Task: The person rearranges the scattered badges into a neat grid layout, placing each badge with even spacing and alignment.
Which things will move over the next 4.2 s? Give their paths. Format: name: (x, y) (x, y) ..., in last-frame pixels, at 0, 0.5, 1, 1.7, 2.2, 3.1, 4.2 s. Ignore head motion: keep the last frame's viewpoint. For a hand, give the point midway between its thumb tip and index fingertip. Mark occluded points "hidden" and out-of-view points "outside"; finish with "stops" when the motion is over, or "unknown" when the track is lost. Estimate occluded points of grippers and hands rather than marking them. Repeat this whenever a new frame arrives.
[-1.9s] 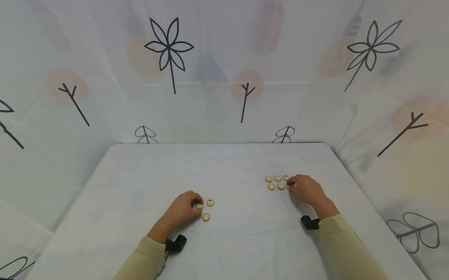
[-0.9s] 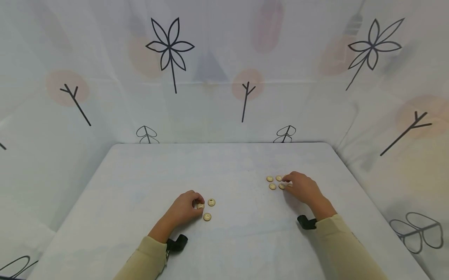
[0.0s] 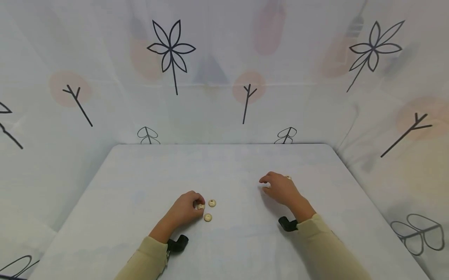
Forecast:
round cream badge with dark mark: (212, 203) (212, 203) (212, 203) (212, 204) (219, 203) (232, 199) (251, 196)
right hand: (269, 187) (245, 194) (222, 203) (217, 207) (224, 205) (237, 201) (255, 199)

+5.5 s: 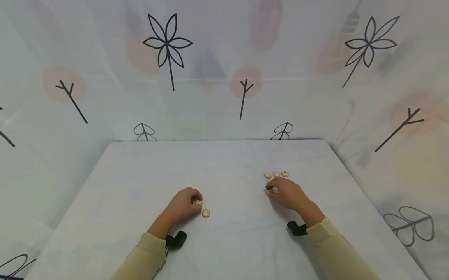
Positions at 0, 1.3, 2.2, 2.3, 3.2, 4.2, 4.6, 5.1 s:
right hand: (274, 193) (278, 193) (251, 197) (249, 198) (232, 204) (218, 210) (212, 213) (210, 216)

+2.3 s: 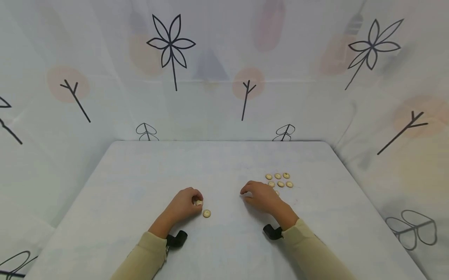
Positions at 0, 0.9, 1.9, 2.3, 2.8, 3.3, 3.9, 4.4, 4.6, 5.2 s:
round cream badge: (207, 213) (207, 213) (207, 213) (207, 213) (206, 213) (208, 213) (211, 210) (219, 207) (223, 204) (234, 200)
right hand: (250, 199) (233, 205) (219, 210) (213, 214) (211, 216) (213, 216) (217, 214) (225, 210) (227, 208) (240, 202)

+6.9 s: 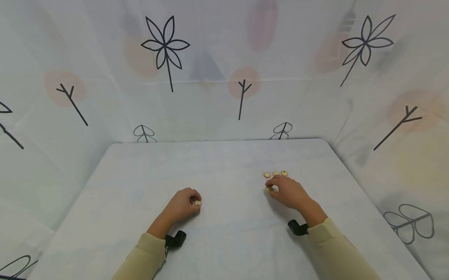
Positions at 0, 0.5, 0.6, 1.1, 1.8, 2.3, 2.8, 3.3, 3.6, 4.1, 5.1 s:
round cream badge: (197, 202) (198, 203) (197, 203) (198, 202) (197, 203) (197, 202) (197, 203) (197, 203) (197, 202) (198, 202) (217, 201)
round cream badge: (269, 188) (276, 188) (277, 188) (281, 189) (283, 190) (283, 191) (284, 190) (289, 191) stops
left hand: (205, 205) (205, 205) (205, 206) (206, 205) (205, 205) (205, 205) (205, 205) (206, 205) (205, 205) (206, 205) (225, 204)
right hand: (274, 191) (282, 190) (283, 191) (286, 190) (288, 192) (289, 192) (290, 192) (295, 192) (296, 192) stops

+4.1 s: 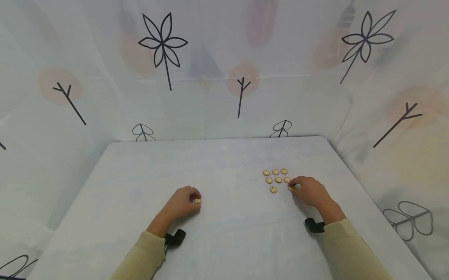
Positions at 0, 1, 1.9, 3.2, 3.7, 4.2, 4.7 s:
round cream badge: (197, 201) (217, 200) (237, 196) (267, 191) (275, 190) (281, 189) (283, 188)
left hand: (206, 203) (224, 202) (245, 200) (276, 195) (284, 194) (289, 191) (290, 190)

